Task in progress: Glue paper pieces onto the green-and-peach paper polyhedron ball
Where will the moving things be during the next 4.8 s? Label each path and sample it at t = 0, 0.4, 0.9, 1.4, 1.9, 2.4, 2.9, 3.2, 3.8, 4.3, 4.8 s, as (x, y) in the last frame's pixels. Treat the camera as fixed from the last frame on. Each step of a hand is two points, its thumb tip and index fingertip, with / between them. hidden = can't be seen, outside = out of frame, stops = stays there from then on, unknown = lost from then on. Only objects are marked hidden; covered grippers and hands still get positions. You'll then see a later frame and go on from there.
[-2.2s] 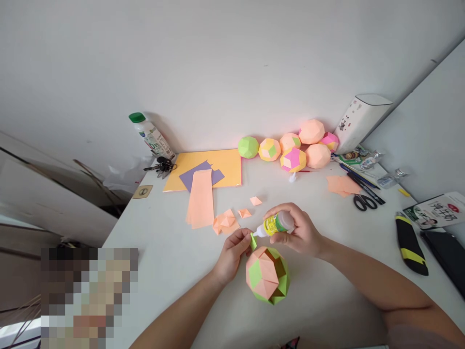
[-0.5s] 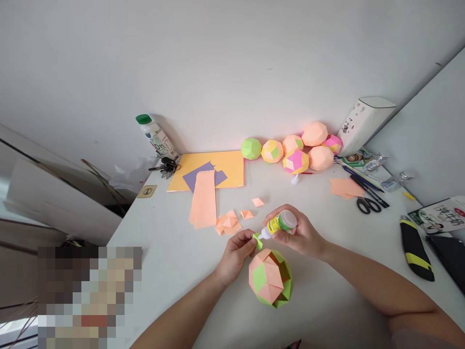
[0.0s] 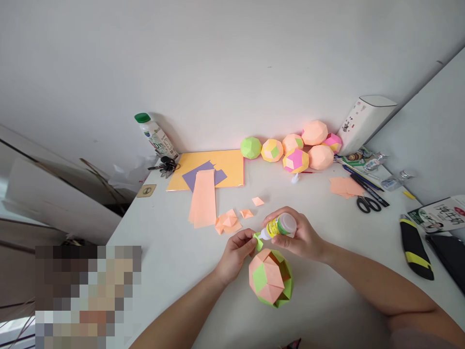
small glue bottle with yellow label: (278, 227) (278, 228) (278, 227) (278, 228) (278, 227) (278, 225) (283, 224) (282, 226) (277, 204) (277, 200) (284, 198)
folded green paper piece: (259, 242) (258, 243) (257, 242) (258, 242) (259, 244) (258, 243) (258, 243) (258, 241) (256, 233) stops
right hand: (271, 239)/(270, 224) (270, 241)/(269, 225) (270, 240)/(268, 224) (270, 242)/(267, 226) (270, 240)/(267, 223) (270, 238)/(268, 223) (271, 237)/(268, 223) (271, 238)/(269, 227) (274, 216)/(275, 201) (273, 217)/(268, 218) (263, 234)/(262, 233)

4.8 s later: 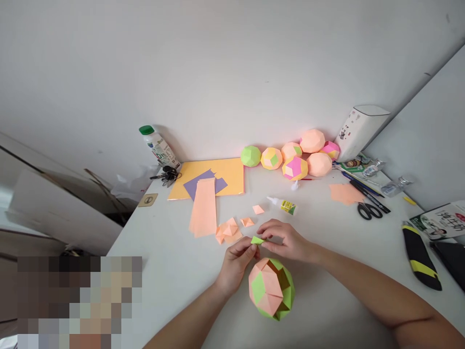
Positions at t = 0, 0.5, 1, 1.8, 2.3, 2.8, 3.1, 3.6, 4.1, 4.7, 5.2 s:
folded green paper piece: (257, 240) (275, 247) (283, 278) (276, 275) (275, 267) (270, 261) (271, 250) (270, 246) (272, 250) (272, 252) (272, 255)
green-and-peach paper polyhedron ball: (271, 288) (271, 288) (271, 288) (268, 286) (268, 284) (258, 261) (259, 260) (257, 261) (258, 263) stops
left hand: (257, 244)/(261, 246) (255, 243)/(260, 244) (256, 243)/(261, 248) (257, 244)/(261, 249) (259, 246)/(263, 252) (240, 240)/(260, 234) (246, 243)/(263, 237) (247, 246)/(261, 236) stops
right hand: (263, 243)/(262, 242) (280, 247)/(278, 253) (289, 277)/(294, 285) (285, 274)/(294, 278) (282, 267)/(292, 273) (282, 261)/(284, 271) (280, 252)/(283, 262) (274, 245)/(269, 247) (273, 245)/(278, 252) (273, 248)/(278, 254) (272, 251)/(278, 257)

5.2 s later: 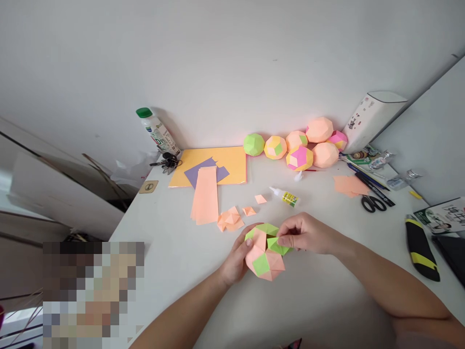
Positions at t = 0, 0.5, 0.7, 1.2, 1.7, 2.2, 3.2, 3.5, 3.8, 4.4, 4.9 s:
folded green paper piece: (275, 244) (275, 247) (275, 247) (275, 247) (276, 249) (276, 248) (274, 247) (273, 248) (274, 250) (274, 247) (256, 223)
green-and-peach paper polyhedron ball: (266, 252) (267, 253) (267, 253) (267, 253) (266, 252) (267, 253) (264, 249) (264, 249) (264, 249) (265, 249) (258, 237)
left hand: (252, 237)/(264, 227) (253, 239)/(265, 227) (253, 239)/(264, 227) (252, 239)/(264, 227) (253, 239)/(264, 227) (254, 241)/(265, 228) (255, 248)/(259, 226) (254, 247)/(259, 227) (256, 248)/(260, 227) (254, 246)/(260, 227) (238, 229)/(264, 222)
right hand: (275, 240)/(281, 246) (276, 244)/(280, 249) (277, 243)/(280, 248) (277, 243)/(282, 249) (277, 245)/(280, 251) (276, 244)/(278, 247) (273, 239)/(273, 238) (271, 242)/(272, 240) (271, 243)/(273, 240) (272, 238)/(273, 237) (270, 244)/(270, 237)

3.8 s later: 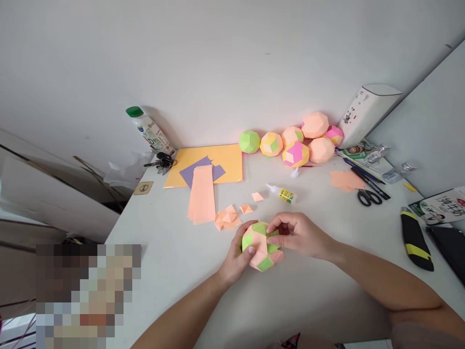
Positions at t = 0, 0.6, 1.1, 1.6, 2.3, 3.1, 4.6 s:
folded green paper piece: (271, 246) (270, 244) (253, 220) (255, 233) (255, 240) (256, 243) (258, 245)
green-and-peach paper polyhedron ball: (262, 246) (262, 246) (254, 235) (259, 241) (261, 243) (264, 245) (263, 247)
left hand: (253, 245)/(257, 224) (251, 243)/(257, 224) (234, 227)/(261, 219) (241, 231)/(253, 224) (249, 246)/(254, 221) (251, 247)/(261, 226) (260, 258)/(265, 228)
right hand: (267, 240)/(269, 237) (268, 235)/(269, 234) (266, 241)/(267, 233) (266, 243)/(268, 248) (265, 248)/(273, 255) (265, 250)/(272, 255) (263, 255)/(270, 256)

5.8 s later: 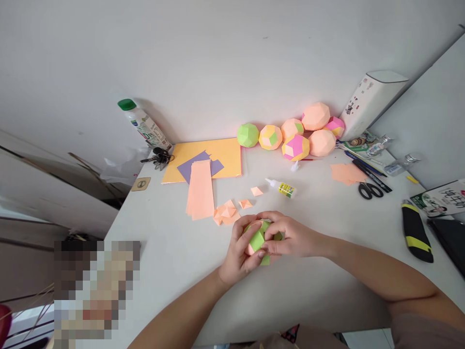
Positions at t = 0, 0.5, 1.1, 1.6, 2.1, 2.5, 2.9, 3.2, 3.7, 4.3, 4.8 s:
folded green paper piece: (257, 240) (253, 237) (248, 229) (253, 237) (254, 239) (257, 230) (259, 228) (262, 233) (262, 232) (260, 228) (264, 226)
green-and-peach paper polyhedron ball: (263, 241) (262, 240) (260, 237) (262, 239) (262, 239) (262, 236) (259, 229) (260, 228) (258, 226) stops
left hand: (263, 250)/(264, 224) (259, 245)/(260, 221) (245, 238)/(251, 212) (263, 249)/(258, 219) (264, 250)/(260, 220) (272, 261)/(250, 213) (269, 247)/(247, 210) (267, 244)/(250, 213) (267, 243)/(248, 214) (266, 242)/(246, 213) (263, 238)/(251, 218)
right hand: (263, 248)/(267, 252) (261, 236)/(260, 247) (263, 231)/(265, 243) (262, 238)/(263, 246) (262, 239)/(262, 246) (261, 234)/(267, 241) (263, 244)/(265, 237) (265, 248)/(268, 242) (262, 240)/(267, 241) (260, 243)/(263, 233) (258, 240)/(264, 235)

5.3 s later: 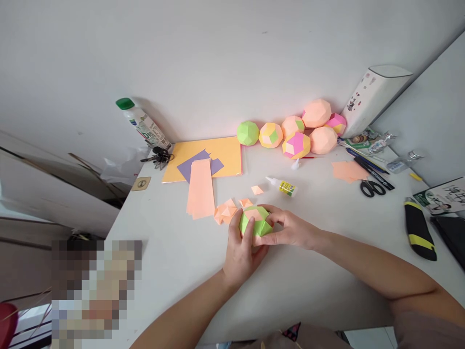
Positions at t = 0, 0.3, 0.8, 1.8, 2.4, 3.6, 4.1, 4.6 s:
folded green paper piece: (265, 228) (266, 228) (265, 227) (259, 224) (262, 235) (259, 238) hidden hidden
green-and-peach paper polyhedron ball: (256, 226) (257, 226) (257, 226) (259, 227) (272, 239) (268, 246) (262, 233) (261, 233)
left hand: (264, 238)/(255, 217) (264, 238)/(256, 219) (265, 238)/(254, 215) (274, 247)/(254, 215) (265, 248)/(259, 224) (256, 253)/(260, 251) (240, 227)/(244, 230) (242, 221)/(245, 227)
right hand: (256, 243)/(262, 238) (256, 243)/(264, 240) (258, 243)/(257, 235) (262, 228)/(262, 226) (266, 229)/(265, 228) (267, 246)/(266, 244) (279, 194)/(281, 193) (302, 204)/(294, 201)

